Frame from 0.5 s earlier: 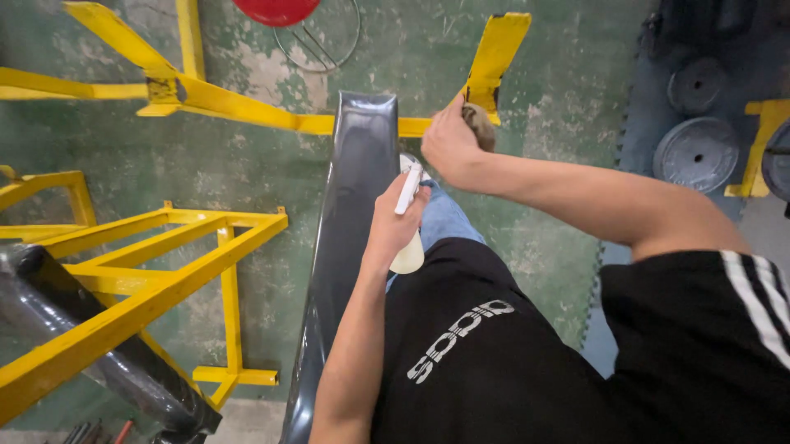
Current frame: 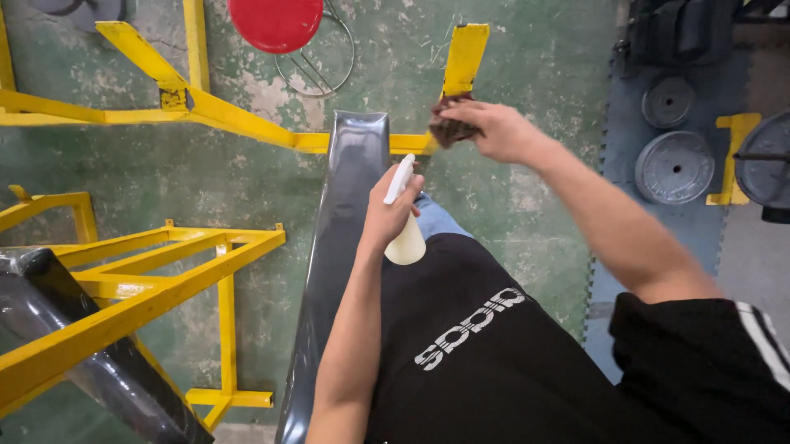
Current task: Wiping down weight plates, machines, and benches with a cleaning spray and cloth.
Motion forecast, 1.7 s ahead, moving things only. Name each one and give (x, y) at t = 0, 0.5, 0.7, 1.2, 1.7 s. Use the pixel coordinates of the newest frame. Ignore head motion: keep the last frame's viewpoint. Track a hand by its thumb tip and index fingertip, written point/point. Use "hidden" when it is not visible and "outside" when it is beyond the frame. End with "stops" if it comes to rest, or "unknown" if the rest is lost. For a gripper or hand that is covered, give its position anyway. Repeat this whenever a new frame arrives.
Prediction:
white spray bottle: (404, 218) (427, 206) (438, 182) (480, 138) (485, 167)
brown and red cleaning cloth: (453, 121) (478, 53) (480, 74) (489, 61) (476, 68)
left hand: (419, 179)/(417, 167) (441, 162)/(435, 149) (448, 136)/(440, 123) (467, 90)/(450, 86) (457, 134)/(447, 134)
right hand: (474, 133)/(446, 112) (469, 84)/(435, 65) (486, 94)/(453, 83) (489, 94)/(459, 84) (492, 94)/(455, 95)

